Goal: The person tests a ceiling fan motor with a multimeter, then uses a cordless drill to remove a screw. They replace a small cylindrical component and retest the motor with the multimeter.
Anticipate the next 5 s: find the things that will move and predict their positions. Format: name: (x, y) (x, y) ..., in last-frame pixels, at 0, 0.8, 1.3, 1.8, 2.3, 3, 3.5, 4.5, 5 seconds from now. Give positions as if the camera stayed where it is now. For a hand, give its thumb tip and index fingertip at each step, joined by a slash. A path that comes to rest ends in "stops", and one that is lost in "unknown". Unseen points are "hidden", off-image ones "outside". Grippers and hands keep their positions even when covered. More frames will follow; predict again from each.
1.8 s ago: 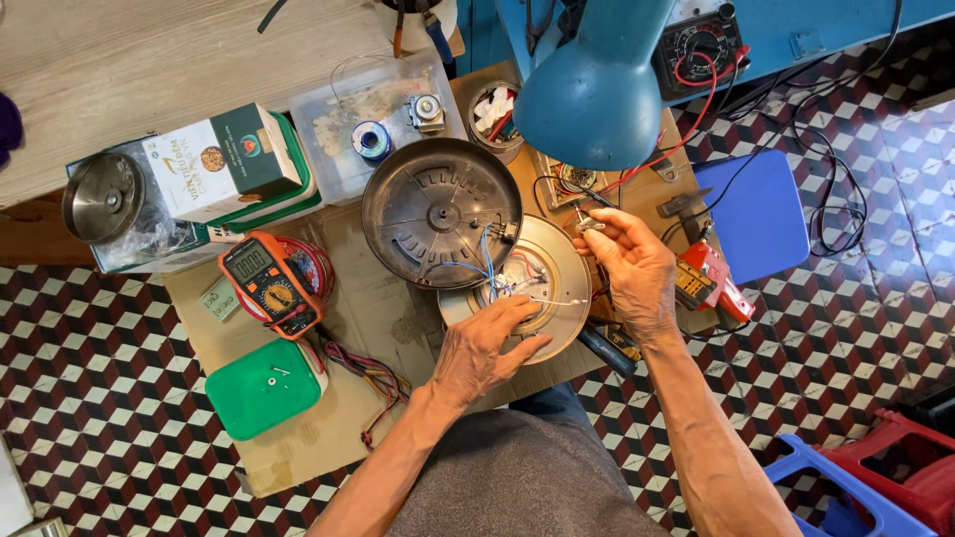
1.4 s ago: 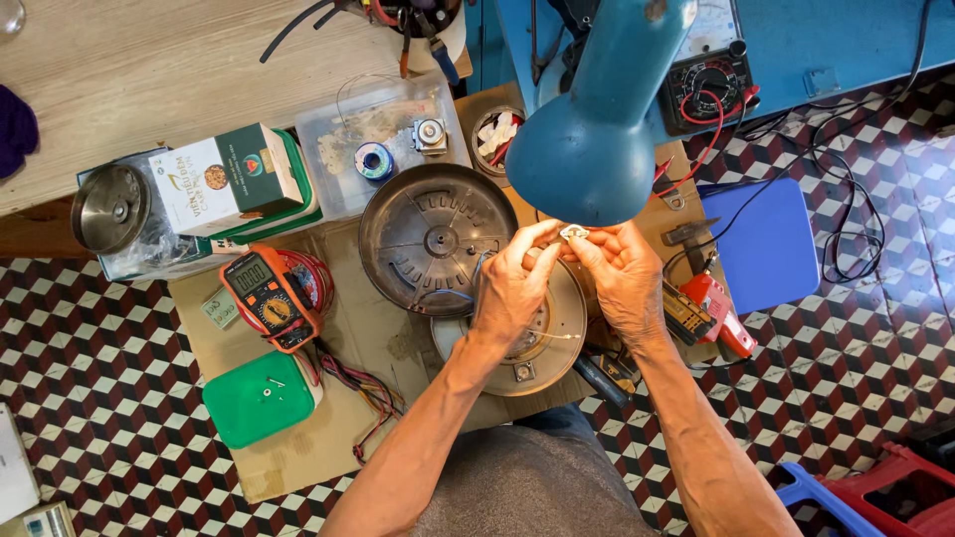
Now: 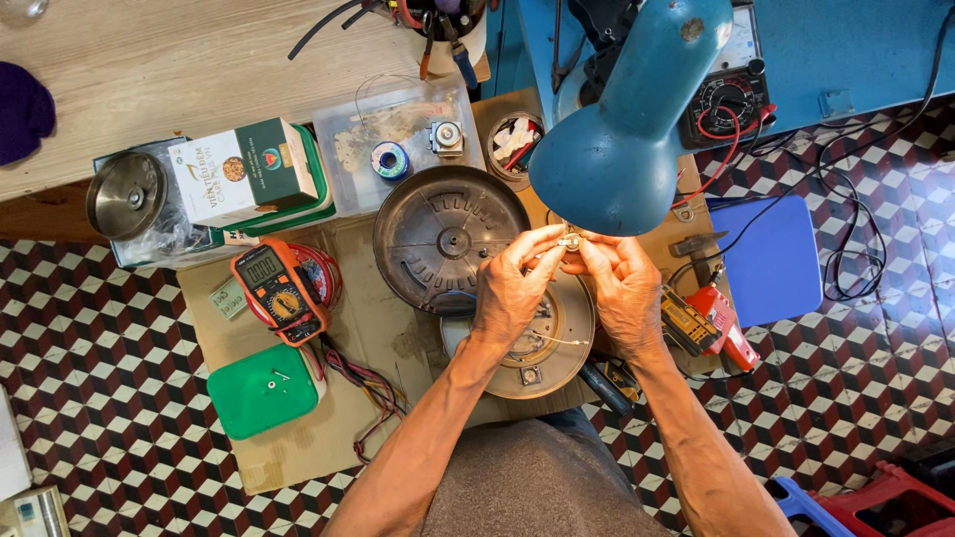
right hand: (589, 246)/(583, 234) (590, 247)/(580, 237) (585, 248)/(566, 241) (594, 242)/(572, 258) stops

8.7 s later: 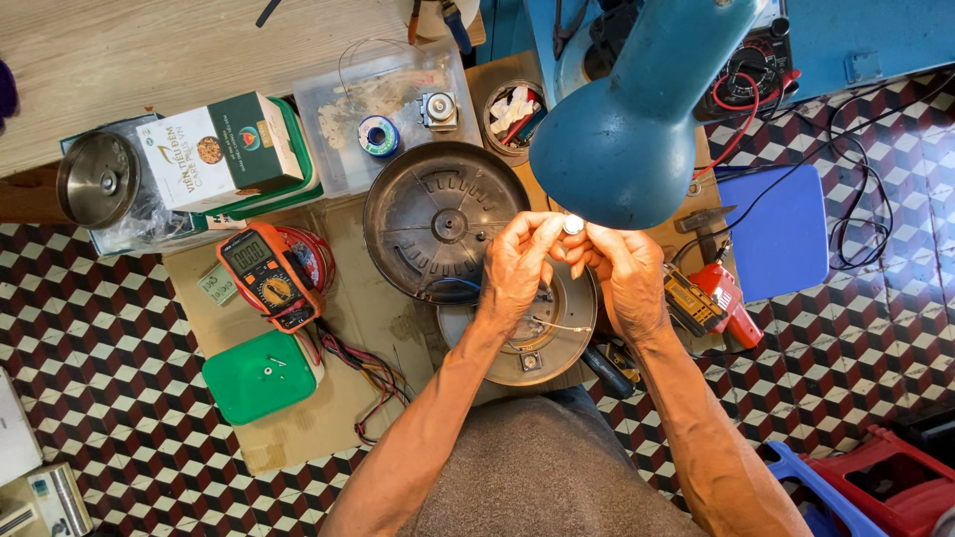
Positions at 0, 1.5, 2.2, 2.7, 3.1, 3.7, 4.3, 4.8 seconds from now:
right hand: (599, 225)/(573, 233) (588, 214)/(578, 214) (579, 220)/(573, 220) (579, 220)/(571, 219) (579, 220)/(572, 219) (580, 220)/(570, 224) stops

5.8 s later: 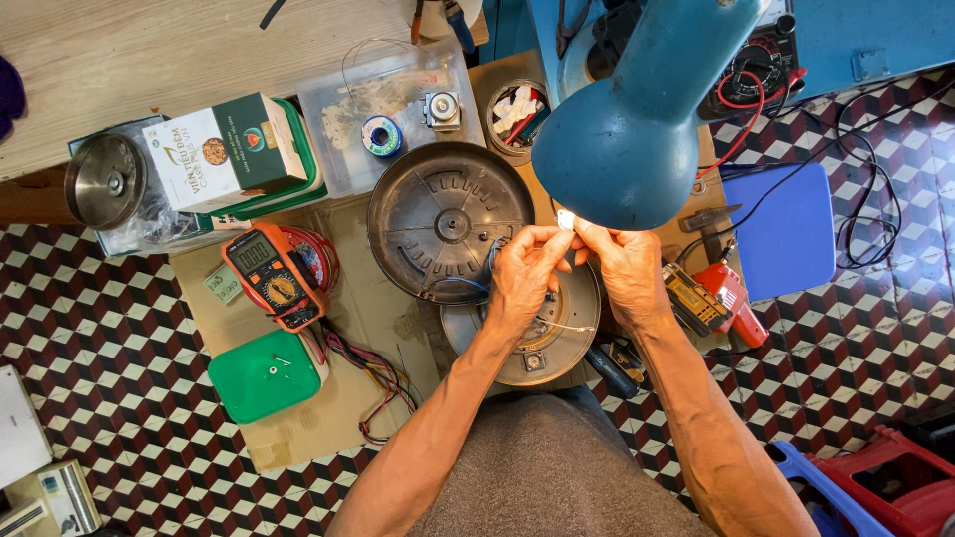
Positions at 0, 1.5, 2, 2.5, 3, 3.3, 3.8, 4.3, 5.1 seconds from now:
small round thermostat switch: (566, 219) (560, 281) (565, 324) (557, 332) (560, 336) (560, 336) (561, 338) (566, 334) (562, 342)
left hand: (564, 238)/(568, 237) (546, 278)/(558, 269) (547, 324)/(560, 304) (539, 326)/(552, 311) (542, 332)/(559, 316) (540, 328)/(557, 315) (540, 334)/(559, 318) (554, 357)/(561, 320) (556, 365)/(563, 327)
right hand: (581, 221)/(570, 227) (560, 294)/(571, 279) (564, 346)/(573, 334) (568, 357)/(574, 342) (572, 357)/(577, 346) (574, 353)/(578, 341) (585, 350)/(584, 338) (590, 345)/(584, 335) (589, 353)/(586, 340)

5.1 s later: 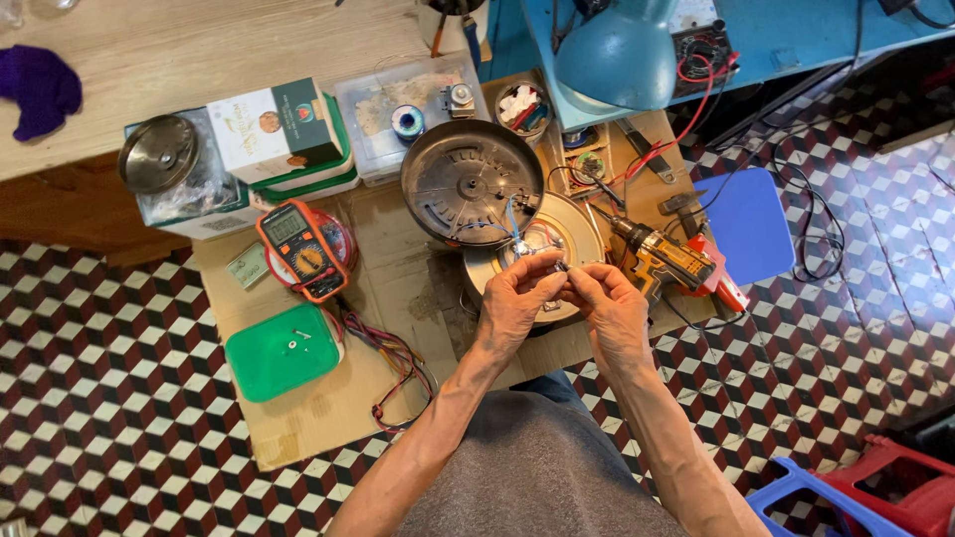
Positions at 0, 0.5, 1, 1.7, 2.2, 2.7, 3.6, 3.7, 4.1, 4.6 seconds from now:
small round thermostat switch: (563, 267) (424, 332) (293, 455) (417, 333) (600, 262) (575, 296) (603, 278) (606, 275) (608, 325) (639, 232)
red multimeter test probe: (639, 163) (639, 163) (639, 163) (639, 163) (639, 163) (639, 163) (639, 163) (639, 163) (661, 184) (745, 204)
black multimeter test probe: (610, 194) (610, 194) (610, 194) (610, 194) (610, 194) (610, 194) hidden hidden hidden (777, 209)
left hand: (561, 279)/(562, 258) (407, 339)/(418, 324) (280, 462)/(288, 451) (407, 342)/(408, 325) (592, 275)/(596, 263) (571, 303)/(568, 292) (597, 281)/(595, 276) (600, 279)/(597, 272) (597, 322)/(595, 313) (632, 236)/(624, 223)
right hand: (586, 273)/(582, 268) (435, 331)/(434, 327) (391, 383)/(386, 371) (447, 345)/(455, 362) (709, 263)/(700, 255) (609, 189)/(622, 190) (716, 212)/(713, 202) (692, 222)/(693, 217) (644, 205)/(665, 200) (758, 227)/(742, 215)

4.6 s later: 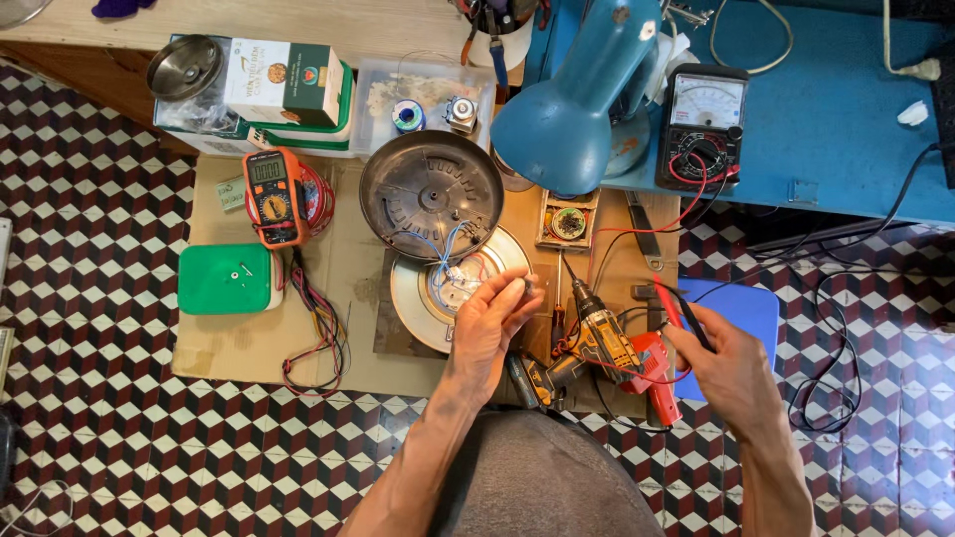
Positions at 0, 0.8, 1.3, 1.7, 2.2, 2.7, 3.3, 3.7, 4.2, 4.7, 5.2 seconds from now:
small round thermostat switch: (528, 285) (529, 246) (520, 247) (528, 251) (527, 249) (527, 257) (532, 269) (531, 271) (531, 274) (536, 274) (533, 281)
red multimeter test probe: (667, 304) (558, 303) (544, 297) (549, 303) (553, 317) (552, 325) (548, 337) stops
black multimeter test probe: (694, 324) (576, 334) (560, 326) (565, 329) (677, 335) (691, 333) (594, 302) (564, 307) (560, 308) (565, 309) hidden
left hand: (514, 285)/(523, 271) (521, 250)/(522, 237) (519, 254)/(517, 235) (533, 265)/(527, 241) (532, 261)/(526, 237) (534, 268)/(528, 245) (536, 280)/(530, 258) (538, 283)/(535, 261) (537, 284)/(537, 262) (540, 285)/(542, 263) (535, 294)/(537, 269)
right hand: (669, 333)/(669, 315) (561, 335)/(554, 327) (550, 327)/(543, 333) (550, 327)/(547, 343) (653, 335)/(671, 311) (685, 332)/(680, 306) (592, 317)/(614, 252) (554, 280)/(542, 266) (546, 282)/(536, 266) (548, 279)/(539, 268) (546, 283)/(540, 274)

